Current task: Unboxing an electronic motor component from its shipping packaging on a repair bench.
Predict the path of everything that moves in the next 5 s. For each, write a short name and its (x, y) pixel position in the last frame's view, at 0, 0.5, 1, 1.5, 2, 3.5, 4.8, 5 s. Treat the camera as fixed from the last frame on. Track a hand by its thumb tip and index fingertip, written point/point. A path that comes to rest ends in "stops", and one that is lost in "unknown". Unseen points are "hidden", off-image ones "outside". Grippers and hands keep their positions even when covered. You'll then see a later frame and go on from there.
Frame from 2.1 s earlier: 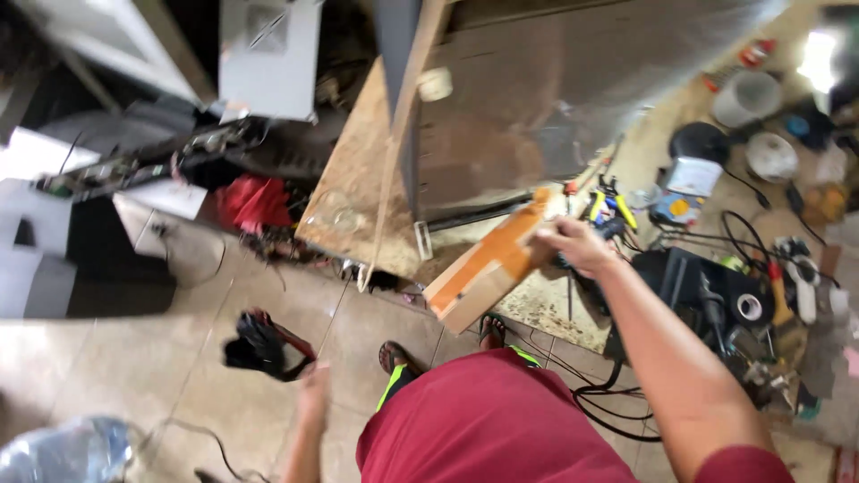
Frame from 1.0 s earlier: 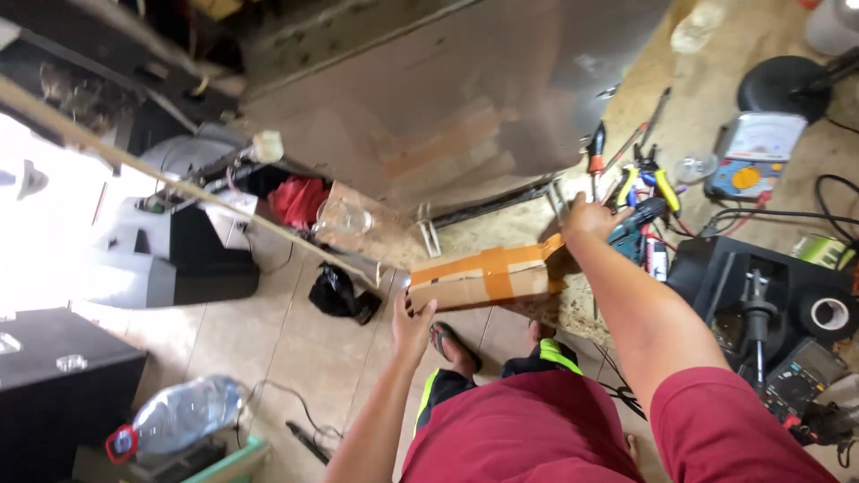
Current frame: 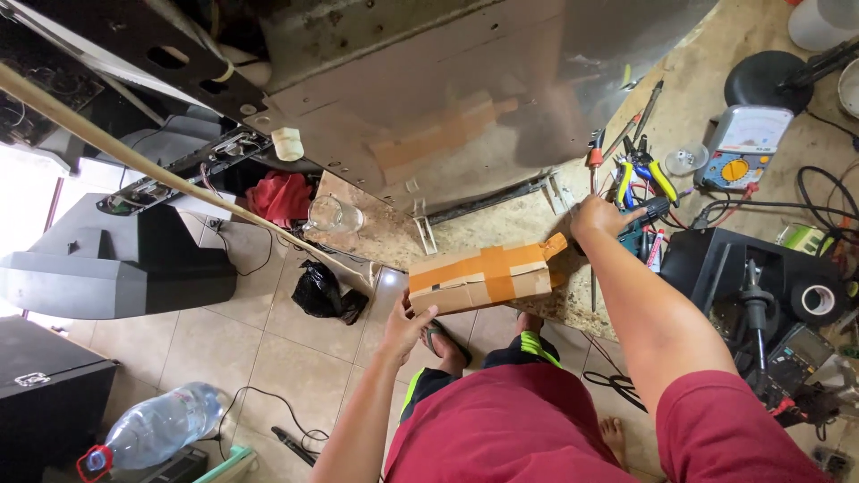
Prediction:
cardboard packaging with orange tape: (479, 278) (474, 278) (468, 281) (481, 282) (489, 282) (527, 282) (536, 287) (536, 284)
thin metal cutting blade: hidden (583, 189) hidden hidden hidden (584, 275) (620, 271) hidden
left hand: (439, 308)/(410, 287) (435, 300)/(401, 272) (431, 288)/(402, 264) (445, 290)/(420, 260) (447, 294)/(419, 265) (537, 328)/(528, 278) (491, 269)/(495, 264) (514, 285)/(486, 258)
right hand: (587, 218)/(583, 220) (576, 211)/(578, 208) (498, 278)/(495, 270) (531, 276)/(525, 272) (587, 260)/(571, 249) (616, 285)/(610, 269) (613, 295)/(613, 281) (574, 292)/(572, 282)

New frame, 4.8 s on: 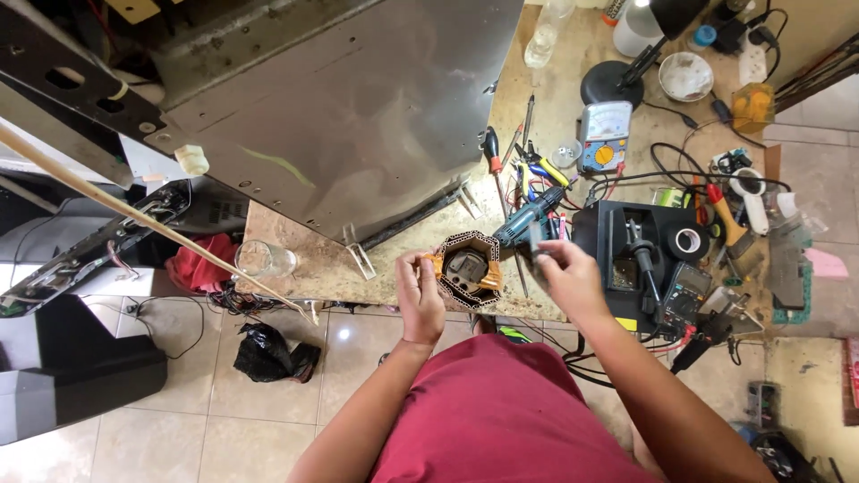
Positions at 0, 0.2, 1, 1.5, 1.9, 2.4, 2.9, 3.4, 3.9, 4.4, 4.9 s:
cardboard packaging with orange tape: (468, 270) (469, 266) (443, 253) (421, 253) (420, 264) (432, 261) (417, 257) (418, 255) (431, 251) (450, 251) (460, 253)
gray cylindrical motor component: (466, 266) (464, 264) (425, 252) hidden hidden hidden hidden hidden hidden hidden (471, 276)
left hand: (425, 262)/(429, 258) (449, 271)/(419, 254) (450, 285)/(418, 256) (427, 284)/(389, 277) (401, 295)/(366, 296) (410, 298)/(391, 288) (418, 289)/(363, 270) (419, 293)/(398, 263) (438, 333)/(431, 296) (442, 332)/(441, 299) (445, 345)/(441, 292)
right hand: (535, 263)/(532, 251) (507, 276)/(504, 267) (466, 301)/(463, 235) (468, 281)/(441, 228) (463, 237)/(443, 226) (454, 226)/(432, 222) (444, 224)/(419, 222) (440, 209)/(419, 208) (458, 202)/(469, 197) (441, 243)/(458, 231) (475, 263)/(492, 245)

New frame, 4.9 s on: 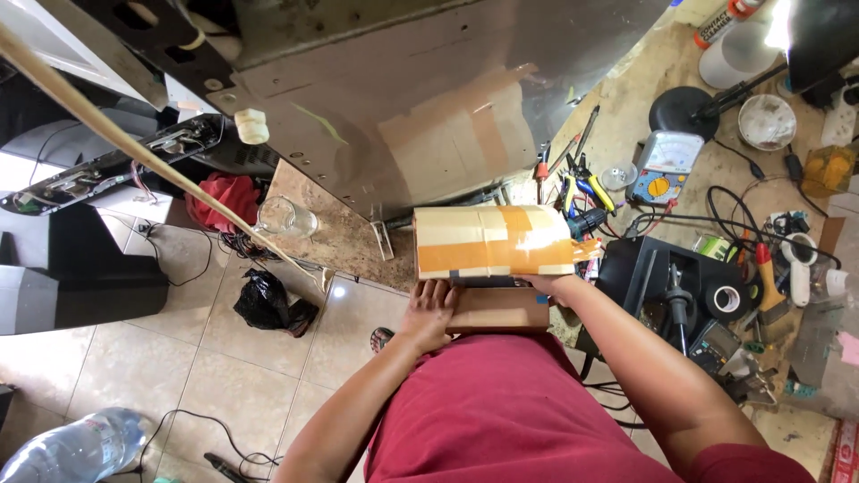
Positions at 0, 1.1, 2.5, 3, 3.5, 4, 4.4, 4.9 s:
cardboard packaging with orange tape: (486, 258) (497, 250) (440, 261) stops
gray cylindrical motor component: (490, 282) (524, 274) (529, 271) (537, 268) (567, 271) (540, 286) (515, 297) (483, 285)
left hand: (448, 344)/(456, 291) (451, 341)/(464, 294) (474, 254)/(479, 229) (479, 260)/(502, 250) (501, 290)/(514, 279) (497, 297)/(514, 281) (485, 310)/(504, 282) (459, 308)/(468, 251)
right hand: (499, 271)/(518, 255) (541, 258)/(535, 263) (624, 252)/(541, 235) (609, 247)/(547, 249) (625, 217)/(591, 221) (574, 212)/(547, 223) (542, 217)/(525, 226) (674, 69)/outside

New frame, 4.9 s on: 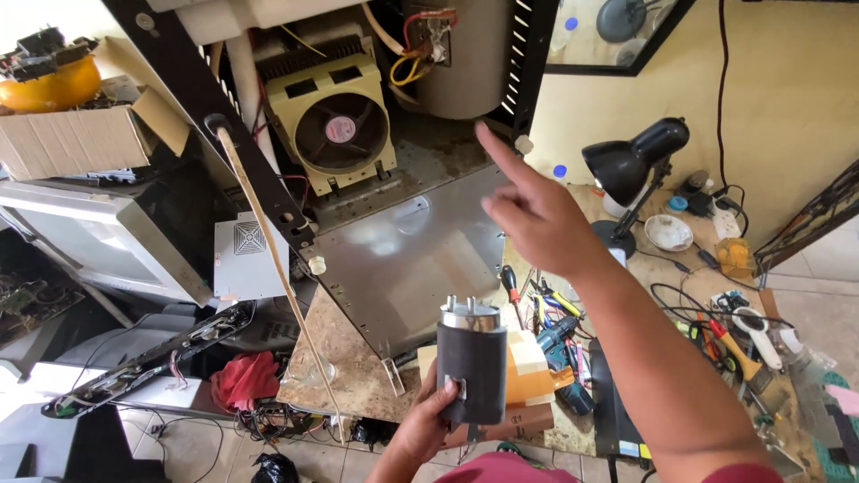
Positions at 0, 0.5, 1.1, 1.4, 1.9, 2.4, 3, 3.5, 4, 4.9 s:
gray cylindrical motor component: (471, 368) (471, 361) (495, 368) (496, 363) (497, 365) (494, 375) (493, 370) (484, 353) (498, 349) (489, 331)
left hand: (454, 383)/(457, 348) (470, 396)/(451, 345) (473, 351)/(460, 313) (475, 335)/(465, 309) (478, 332)/(466, 316) (469, 329)/(463, 328) (469, 325)/(464, 326) (489, 359)/(440, 316) (497, 370)/(480, 332) (438, 328)/(438, 326)
right hand: (491, 202)/(482, 131) (490, 350)/(480, 301) (492, 389)/(508, 307) (505, 335)/(507, 308) (505, 331)/(499, 316) (489, 326)/(480, 334) (492, 320)/(487, 327) (501, 391)/(492, 337) (511, 408)/(501, 331) (558, 323)/(515, 305)

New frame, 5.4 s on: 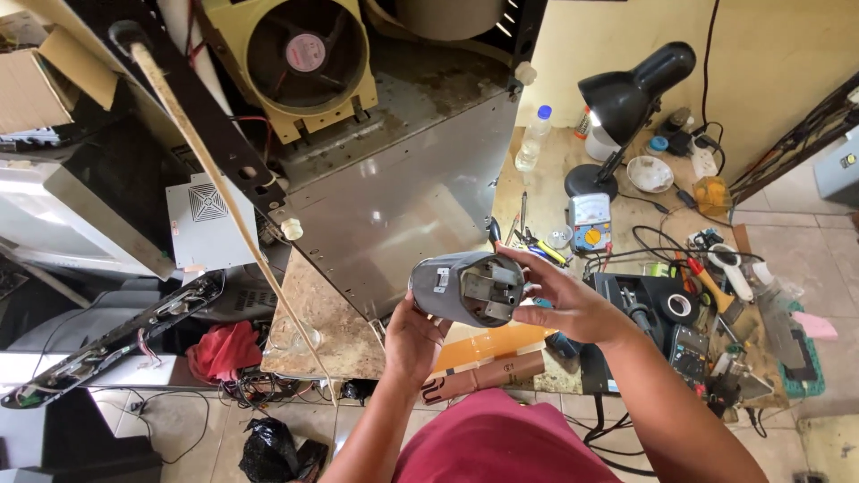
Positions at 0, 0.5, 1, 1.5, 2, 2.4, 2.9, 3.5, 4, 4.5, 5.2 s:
gray cylindrical motor component: (467, 288) (466, 300) (462, 309) (465, 314) (473, 317) (471, 319) (479, 307) (477, 309) (510, 311) (525, 326) (527, 320)
left hand: (407, 294)/(423, 291) (415, 299)/(430, 295) (417, 304)/(435, 300) (432, 305)/(450, 303) (437, 308)/(458, 307) (442, 310)/(462, 307) (441, 308)/(469, 315) (426, 307)/(440, 306) (522, 345)/(481, 305) (529, 371)/(521, 339) (532, 352)/(526, 334)
right hand: (514, 319)/(496, 254) (502, 338)/(491, 267) (493, 337)/(483, 275) (493, 336)/(483, 281) (503, 339)/(497, 287) (507, 337)/(496, 286) (510, 332)/(505, 281) (521, 308)/(502, 280) (531, 277)/(509, 284) (537, 279)/(511, 287) (540, 279)/(517, 287)

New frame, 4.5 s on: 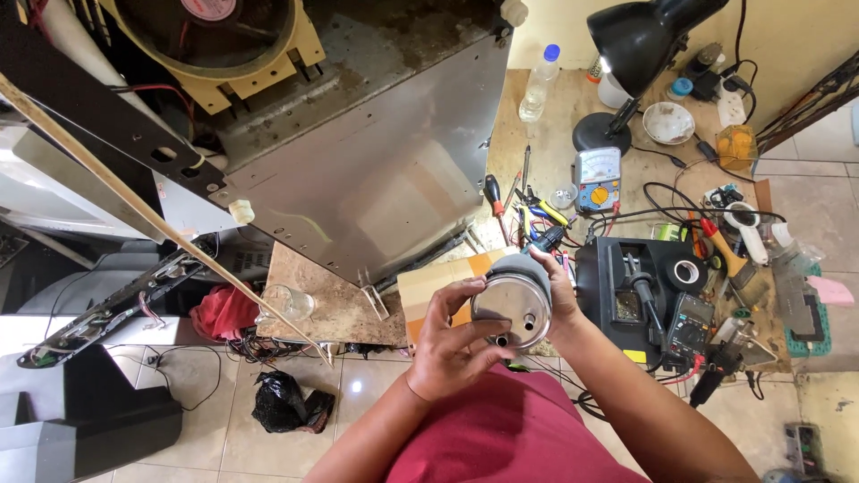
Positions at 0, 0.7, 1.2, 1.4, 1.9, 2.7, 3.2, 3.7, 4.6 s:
gray cylindrical motor component: (514, 303) (516, 297) (484, 275) (472, 278) (474, 280) (493, 286) (497, 293) (486, 292) (486, 290)
left hand: (511, 358)/(505, 324) (515, 338)/(510, 319) (433, 244)/(440, 250) (413, 243)/(423, 256) (440, 251)/(434, 255) (471, 262)/(449, 254) (489, 286)/(456, 250) (489, 301)/(455, 256) (509, 333)/(458, 263)
right hand: (531, 248)/(504, 257) (535, 249)/(510, 257) (530, 275)/(509, 287) (534, 293)/(524, 301) (527, 315)/(522, 309) (520, 307)/(519, 283) (497, 334)/(505, 282) (506, 309)/(505, 269) (527, 312)/(537, 274)

